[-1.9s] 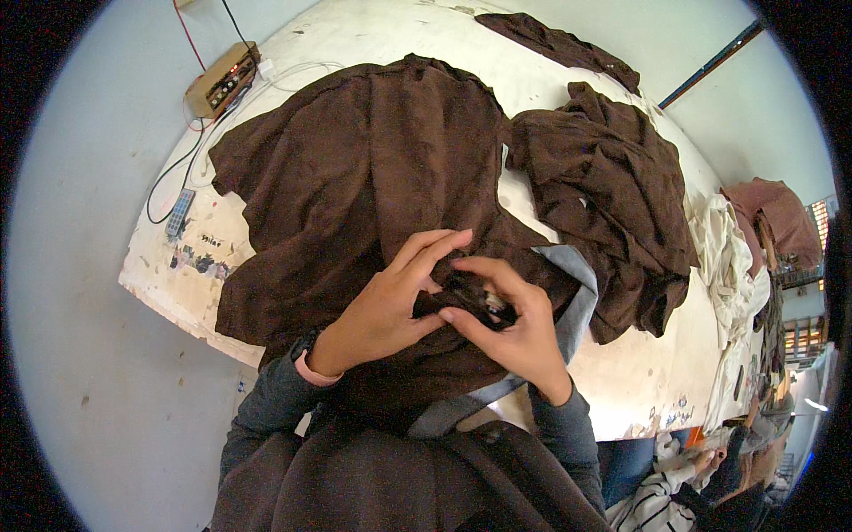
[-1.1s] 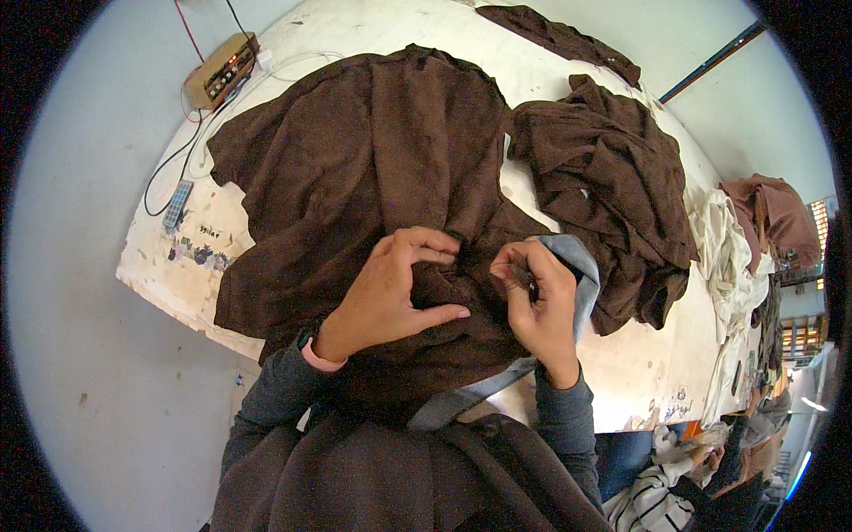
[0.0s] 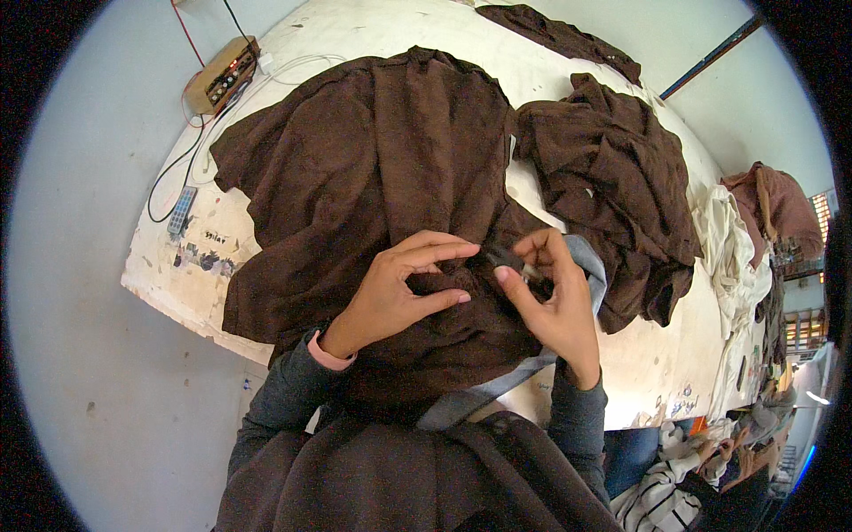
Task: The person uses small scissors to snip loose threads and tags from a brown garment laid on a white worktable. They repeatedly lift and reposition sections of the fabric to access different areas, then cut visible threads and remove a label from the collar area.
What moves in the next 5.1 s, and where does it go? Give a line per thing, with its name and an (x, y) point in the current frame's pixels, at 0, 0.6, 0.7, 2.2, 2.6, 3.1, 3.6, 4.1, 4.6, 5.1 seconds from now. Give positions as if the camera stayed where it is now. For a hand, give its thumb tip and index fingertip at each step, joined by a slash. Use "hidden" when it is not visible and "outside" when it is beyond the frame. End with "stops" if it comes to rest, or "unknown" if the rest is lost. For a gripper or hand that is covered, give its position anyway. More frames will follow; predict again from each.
brown shirt with grey facing: (389, 210) (388, 214) (389, 217) (390, 209) (388, 209) (391, 211) (396, 215) (412, 226) (441, 227) (462, 181)
small black thread snips: (516, 267) (492, 284) (493, 287) (497, 301) (488, 302) (496, 290) (530, 317) (534, 246) (647, 224) (663, 158)
left hand: (464, 302)/(475, 252) (465, 304)/(474, 244) (465, 302)/(471, 239) (451, 275)/(435, 212) (448, 273)/(433, 214) (448, 276)/(441, 214) (444, 300)/(449, 243) (324, 328)/(300, 290) (283, 283)/(272, 266) (291, 144)/(285, 105)
right hand: (501, 270)/(523, 250) (476, 286)/(506, 264) (479, 287)/(509, 266) (482, 303)/(507, 297) (474, 301)/(497, 300) (483, 287)/(490, 272) (500, 316)/(520, 294) (531, 254)/(520, 230) (624, 209)/(629, 204) (643, 148)/(646, 131)

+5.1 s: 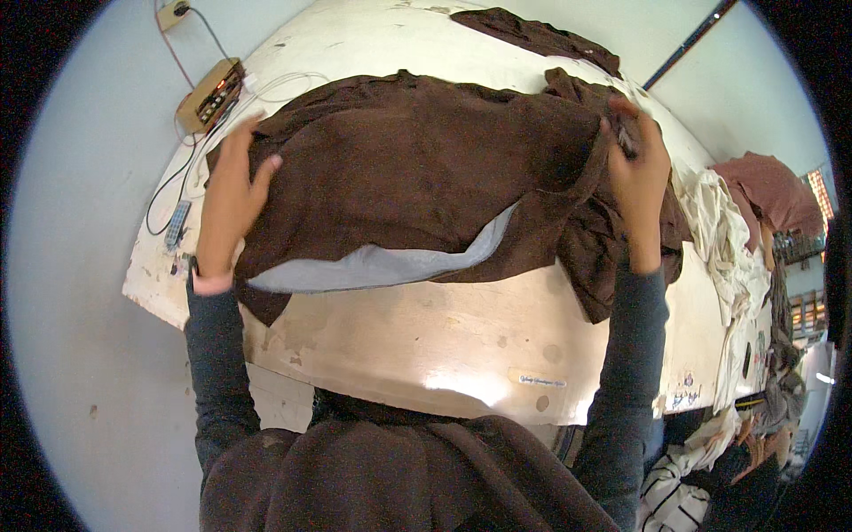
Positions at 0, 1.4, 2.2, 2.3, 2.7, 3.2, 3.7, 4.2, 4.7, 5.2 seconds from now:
brown shirt with grey facing: (419, 180) (369, 188) (369, 196) (374, 198) (368, 202) (383, 193) (378, 190) (379, 191) (381, 191) (377, 227)
small black thread snips: (626, 136) (534, 263) (365, 351) (405, 334) (403, 356) (367, 343) (378, 331) (390, 316) (445, 312) (544, 288)
left hand: (265, 160)/(257, 124) (308, 309)/(267, 280) (351, 341)/(298, 305) (351, 339)/(299, 310) (347, 335)/(279, 329) (360, 340)/(337, 328) (362, 340)/(305, 312) (356, 342)/(297, 309) (277, 319)/(218, 284) (193, 342)/(173, 313)
right hand: (604, 128)/(606, 111) (540, 272)/(527, 249) (365, 345)/(337, 320) (362, 338)/(355, 324) (380, 358)/(389, 343) (360, 351)/(369, 335) (365, 339)/(380, 327) (364, 323)/(384, 295) (419, 311)/(450, 302) (533, 290)/(527, 268)

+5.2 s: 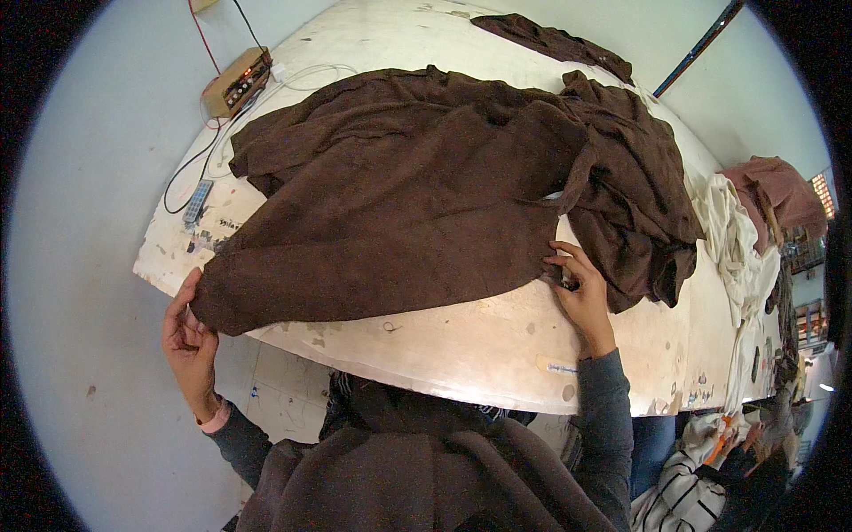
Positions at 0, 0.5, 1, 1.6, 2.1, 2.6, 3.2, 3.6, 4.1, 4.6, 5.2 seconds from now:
brown shirt with grey facing: (413, 206) (409, 223) (402, 201) (406, 204) (412, 206) (409, 210) (401, 208) (396, 248) (397, 248) (413, 230) (423, 224)
small black thread snips: (568, 279) (541, 280) (494, 280) (464, 294) (437, 310) (547, 245) (517, 281) (566, 320) (536, 199) (536, 188) (534, 187)
left hand: (209, 316)/(191, 283) (250, 259)/(275, 252) (341, 259)/(355, 260) (348, 276)/(358, 276) (353, 278)/(358, 291) (255, 318)/(259, 313) (308, 265)/(307, 240) (246, 334)/(251, 318) (253, 333)/(254, 317) (365, 210)/(366, 183) (485, 178)/(484, 168)
right hand: (557, 281)/(553, 260) (739, 170)/(747, 158) (460, 272)/(451, 251) (438, 294)/(453, 275) (423, 310)/(436, 297) (519, 242)/(515, 255) (513, 291)/(510, 249) (527, 321)/(525, 298) (533, 200)/(534, 202) (522, 184)/(534, 182) (528, 194)/(535, 179)

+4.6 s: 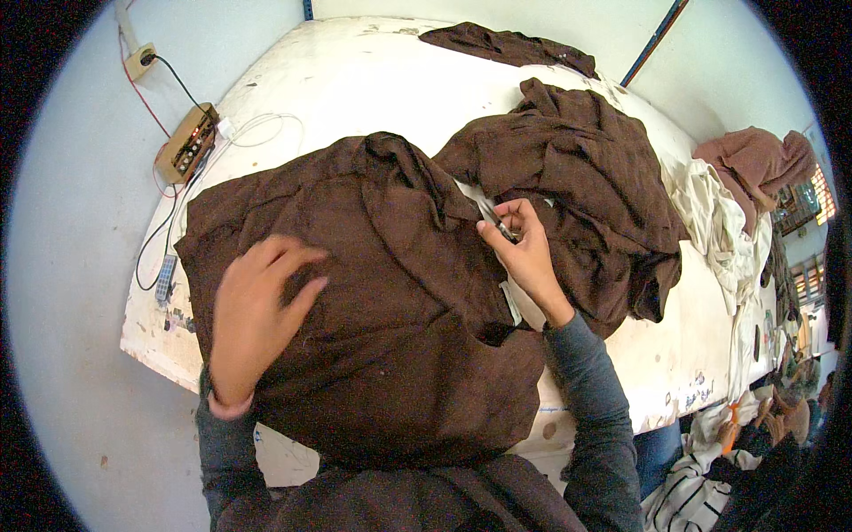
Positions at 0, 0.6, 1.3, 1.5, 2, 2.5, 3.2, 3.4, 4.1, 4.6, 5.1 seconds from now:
brown shirt with grey facing: (366, 299) (378, 288) (383, 271) (385, 263) (385, 255) (392, 240) (392, 240) (392, 240) (357, 293) (357, 306) (351, 307)
small black thread snips: (499, 223) (495, 226) (482, 224) (486, 220) (461, 216) (516, 198) (525, 270) (538, 282) (520, 290) (492, 305) (546, 341)
left hand: (315, 285)/(311, 258) (441, 224)/(438, 213) (441, 221)/(435, 210) (432, 216)/(429, 202) (433, 220)/(431, 206) (351, 146)/(348, 131) (420, 187)/(415, 172) (470, 323)/(482, 288) (453, 250)/(456, 271) (460, 284)/(457, 293) (464, 289)/(465, 298)
right hand: (483, 222)/(496, 216) (488, 235)/(495, 217) (482, 231)/(489, 220) (485, 227)/(489, 213) (471, 220)/(475, 213) (497, 205)/(513, 185) (512, 265)/(523, 268) (519, 278)/(524, 279) (486, 300)/(484, 272) (485, 298)/(494, 282) (501, 336)/(515, 317)

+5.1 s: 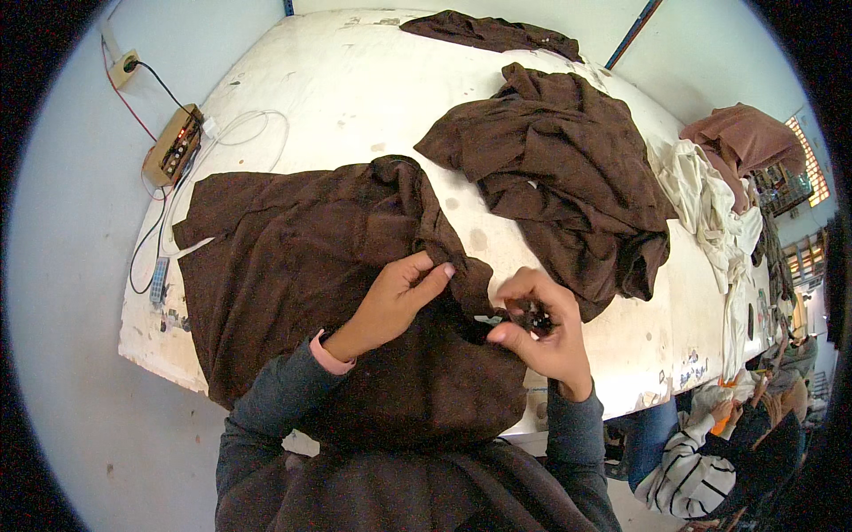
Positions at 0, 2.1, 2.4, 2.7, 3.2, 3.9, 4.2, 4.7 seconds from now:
brown shirt with grey facing: (339, 293) (377, 321) (390, 341) (394, 358) (394, 360) (400, 354) (393, 346) (393, 344)
small black thread snips: (532, 319) (559, 443) (622, 395) (514, 373) (548, 365) (547, 378) (497, 417) (521, 388)
left hand: (450, 271)/(452, 280) (459, 457)/(481, 418) (455, 458)/(479, 423) (457, 463)/(483, 434) (453, 458)/(464, 435) (475, 412)/(467, 405) (468, 414)/(462, 405) (466, 416)/(463, 404)
right hand: (488, 315)/(500, 296) (569, 438)/(554, 427) (599, 385)/(597, 369) (514, 368)/(517, 357) (523, 361)/(525, 349) (529, 384)/(548, 367) (504, 429)/(515, 417) (503, 427)/(510, 419)

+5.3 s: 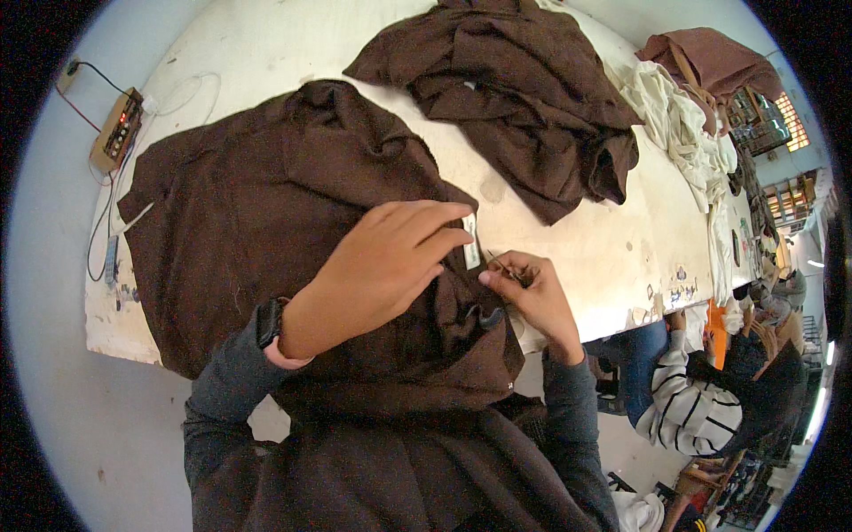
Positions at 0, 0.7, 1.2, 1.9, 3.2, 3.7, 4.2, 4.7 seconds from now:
brown shirt with grey facing: (306, 239) (287, 236) (286, 236) (287, 237) (306, 245) (300, 247) stops
small black thread snips: (506, 270) (511, 284) (484, 266) (501, 253) (544, 253) (499, 279) stops
left hand: (442, 272)/(463, 242) (435, 281)/(430, 256) (425, 263)/(422, 227) (424, 275)/(424, 232) (443, 303)/(439, 292) (435, 294)/(431, 283) stops
right hand: (482, 279)/(486, 278) (489, 277)/(479, 242) (468, 273)/(485, 248) (469, 251)/(481, 237) (513, 244)/(517, 237) (484, 293)/(497, 252) stops

